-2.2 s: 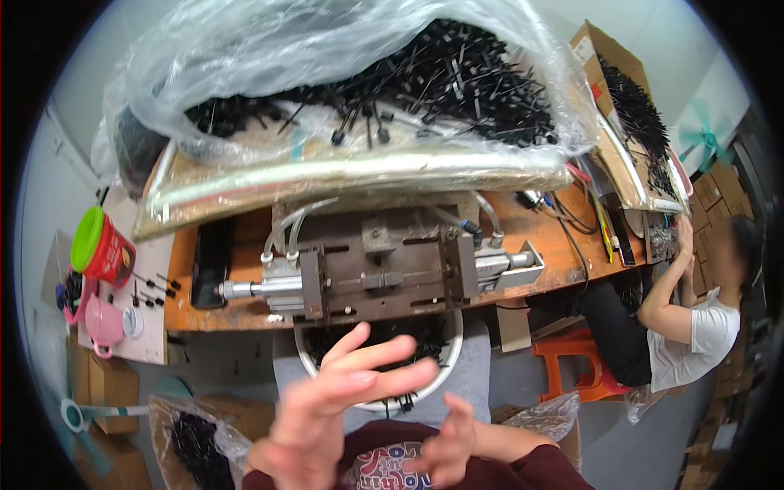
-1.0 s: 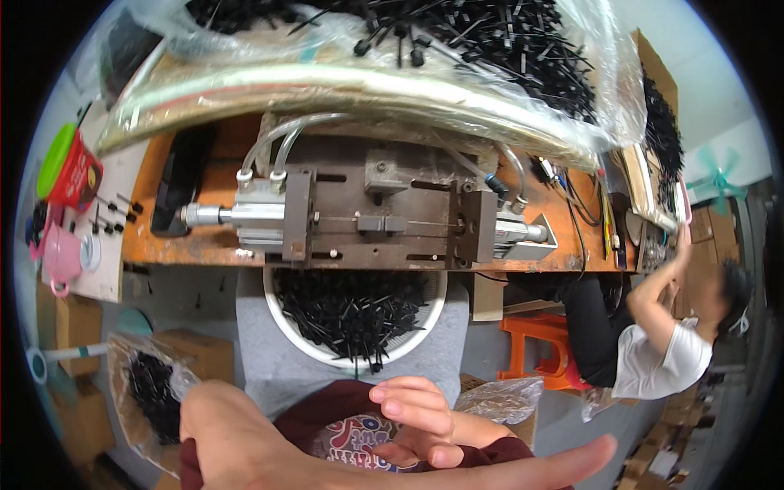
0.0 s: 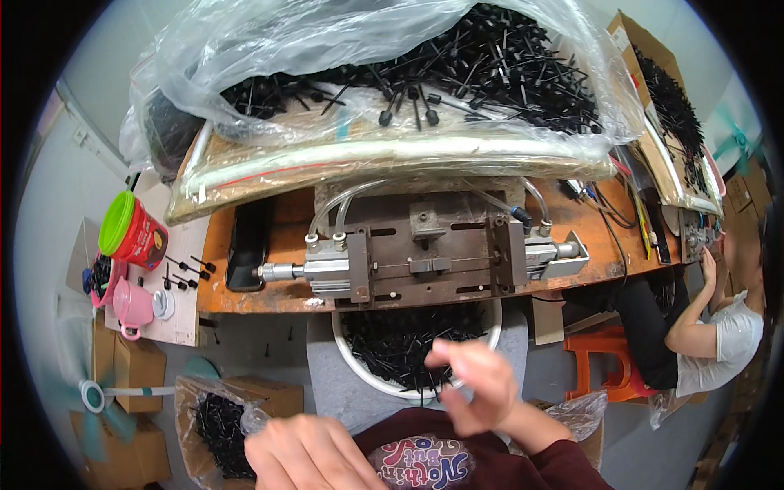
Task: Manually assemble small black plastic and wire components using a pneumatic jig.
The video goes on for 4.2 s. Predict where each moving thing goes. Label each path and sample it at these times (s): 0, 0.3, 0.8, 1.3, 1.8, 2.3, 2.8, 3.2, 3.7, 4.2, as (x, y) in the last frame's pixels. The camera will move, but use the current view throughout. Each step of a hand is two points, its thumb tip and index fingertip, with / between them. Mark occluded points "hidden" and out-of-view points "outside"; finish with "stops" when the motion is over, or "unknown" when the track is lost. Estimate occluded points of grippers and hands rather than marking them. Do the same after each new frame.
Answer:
bunch of black plastic pins: (414, 110) (414, 110) (399, 118) (482, 61) (485, 254) (497, 297) (498, 305) (496, 297) (465, 287) (487, 318)
black plastic pin: hidden hidden hidden hidden (440, 301) (430, 257) (428, 257) hidden hidden hidden
black plastic pin: hidden hidden hidden hidden hidden hidden hidden (456, 327) (429, 368) (431, 259)
left hand: outside (409, 459)/(431, 452) (399, 430)/(418, 420) (402, 390)/(417, 390) (433, 357)/(437, 329) (434, 318)/(435, 299) (435, 321)/(435, 299) (445, 352)/(447, 335) (449, 371)/(447, 341) (438, 318)/(433, 300)
right hand: (436, 387)/(446, 367) (471, 136)/(462, 120) (412, 110)/(394, 104) (470, 51)/(458, 47) (482, 254)/(471, 238) (483, 311)/(487, 293) (472, 313)/(486, 307) (471, 309)/(475, 297) (453, 327)/(446, 295) (474, 346)/(507, 278)

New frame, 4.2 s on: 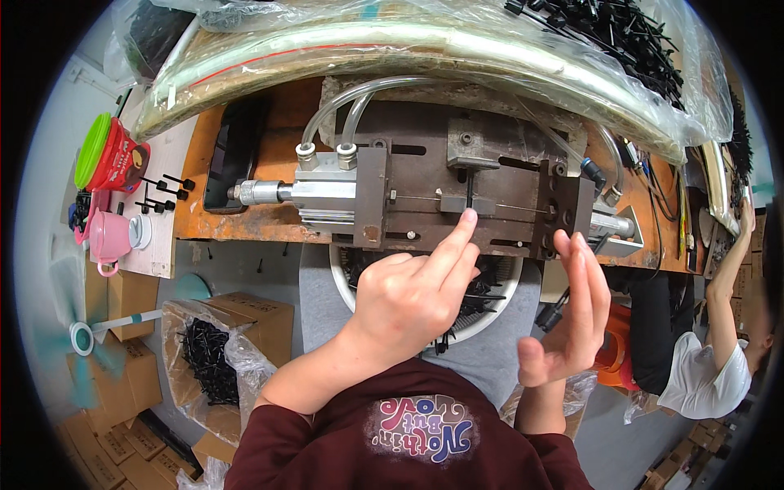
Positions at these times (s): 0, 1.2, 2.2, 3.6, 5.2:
black plastic pin: (470, 196) (402, 267) (433, 328) (155, 234) (156, 223)
left hand: (466, 272)/(465, 250) (386, 285)/(427, 304) (423, 343)/(440, 322) (154, 234)/(145, 232) (238, 144)/(213, 134)
right hand: (510, 329)/(571, 253) (476, 278)/(472, 253) (492, 233)/(483, 231) (318, 15)/(315, 14) (544, 37)/(535, 20)

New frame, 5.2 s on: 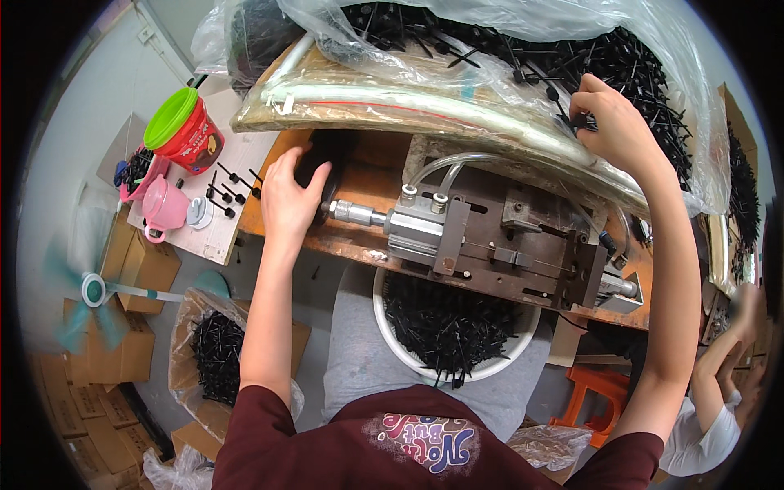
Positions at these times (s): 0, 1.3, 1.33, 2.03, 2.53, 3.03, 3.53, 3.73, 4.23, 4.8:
bunch of black plastic pins: (578, 120) (555, 270) (555, 270) (620, 290) (576, 316) (591, 293) (586, 328) (576, 326) (599, 310) (555, 345)
black plastic pin: hidden (522, 309) (523, 311) (515, 254) (513, 249) hidden hidden hidden hidden hidden
black plastic pin: hidden hidden hidden hidden hidden (520, 276) (516, 249) (511, 271) hidden hidden
left hand: (324, 165)/(302, 149) (487, 360)/(509, 325) (487, 359)/(510, 326) (496, 317)/(506, 299) (495, 311)/(504, 292) (500, 334)/(512, 307) (500, 313)/(504, 294) (514, 346)/(533, 325) (497, 319)/(507, 298) (500, 318)/(507, 299)
right hand: (585, 130)/(581, 115) (562, 267)/(557, 229) (563, 269)/(558, 232) (611, 304)/(623, 290) (551, 319)/(563, 316) (562, 315)/(572, 306) (609, 324)/(617, 307) (588, 317)/(591, 298) (620, 340)/(618, 293) (526, 348)/(563, 329)

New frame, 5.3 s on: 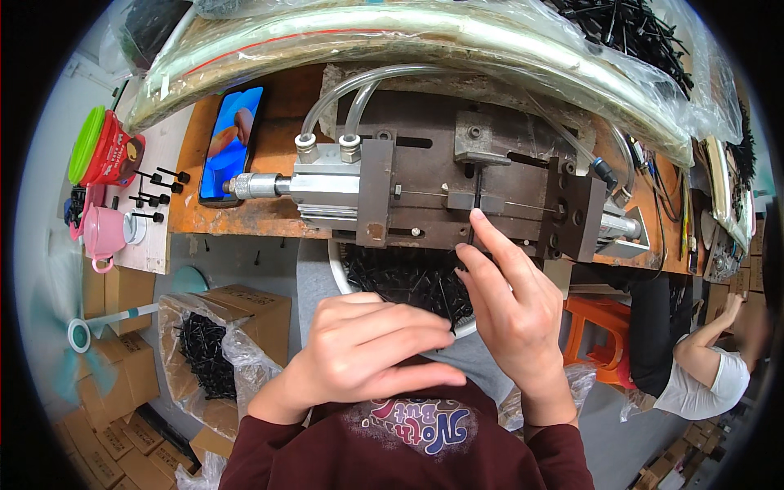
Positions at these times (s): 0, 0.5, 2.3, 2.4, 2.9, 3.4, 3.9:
right hand: (474, 278)/(472, 249) (479, 270)/(477, 248) (412, 333)/(411, 304) (409, 340)/(407, 311) (406, 344)/(405, 312) (403, 344)/(405, 315) (398, 348)/(402, 317)

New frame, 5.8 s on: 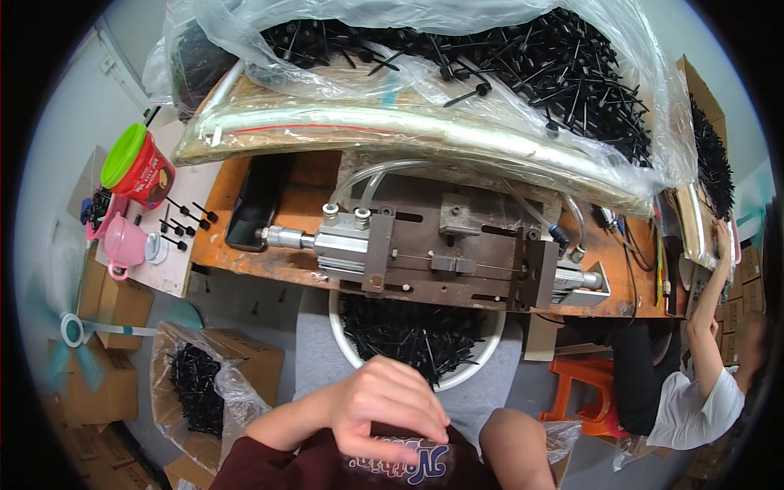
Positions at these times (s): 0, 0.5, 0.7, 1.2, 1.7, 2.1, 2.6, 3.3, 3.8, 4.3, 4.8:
black plastic pin: (470, 93) (470, 93) (476, 99) (488, 112) (459, 241) (446, 262) (451, 256) (454, 257) hidden hidden hidden
bunch of black plastic pins: hidden hidden hidden hidden hidden (514, 83) (492, 107) (522, 279) (474, 330) (509, 353) (489, 306)
black plastic pin: hidden hidden hidden hidden hidden hidden hidden hidden (460, 335) (452, 256) (452, 252)
left hand: (417, 457)/(441, 434) (475, 137)/(467, 132) (475, 93)/(478, 77) (454, 107)/(465, 95) (439, 330)/(449, 310) (441, 334)/(444, 313) (443, 324)/(446, 307) (454, 327)/(459, 298) (457, 349)/(464, 314) (441, 325)/(444, 305) (443, 321)/(446, 302)

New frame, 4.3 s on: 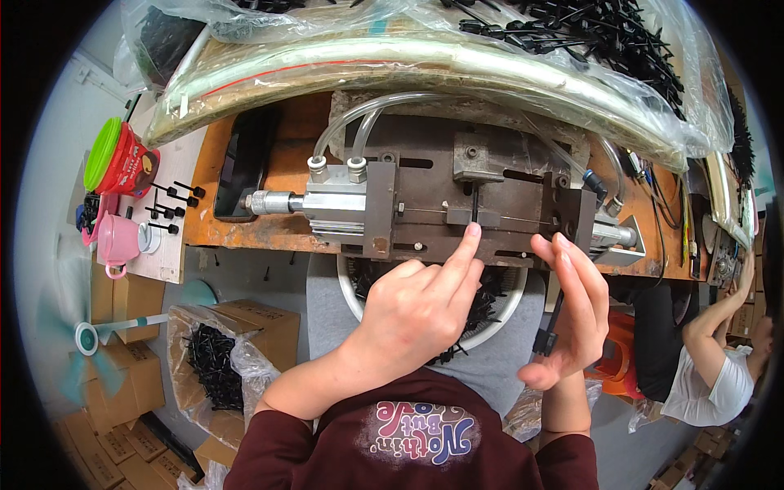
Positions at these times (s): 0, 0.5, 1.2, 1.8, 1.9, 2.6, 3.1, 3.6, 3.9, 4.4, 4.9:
bunch of black plastic pins: (548, 331) (521, 268) (477, 196) hidden hidden hidden hidden hidden hidden hidden hidden
white basket of black pins: (431, 296) (431, 296) (431, 296) (428, 293) (428, 292) (426, 296) (426, 317) stops
bunch of black plastic pins: hidden hidden hidden hidden hidden hidden hidden (524, 34) (528, 12) outside (593, 228)
left hand: (464, 288)/(469, 266) (467, 283)/(470, 263) (438, 349)/(442, 335) (353, 267)/(340, 247) (355, 258)/(337, 235) (347, 263)/(336, 232) (337, 286)/(330, 262) (392, 343)/(408, 334) (399, 346)/(418, 337) (425, 224)/(443, 156) (444, 294)/(444, 179)
right hand: (495, 358)/(558, 253) (502, 301)/(517, 281) (474, 277)/(476, 261) (441, 368)/(424, 354) (427, 360)/(412, 348) (435, 299)/(432, 292) (472, 322)/(481, 310) (559, 52)/(512, 14) (533, 31)/(513, 2) outside (546, 206)/(564, 166)

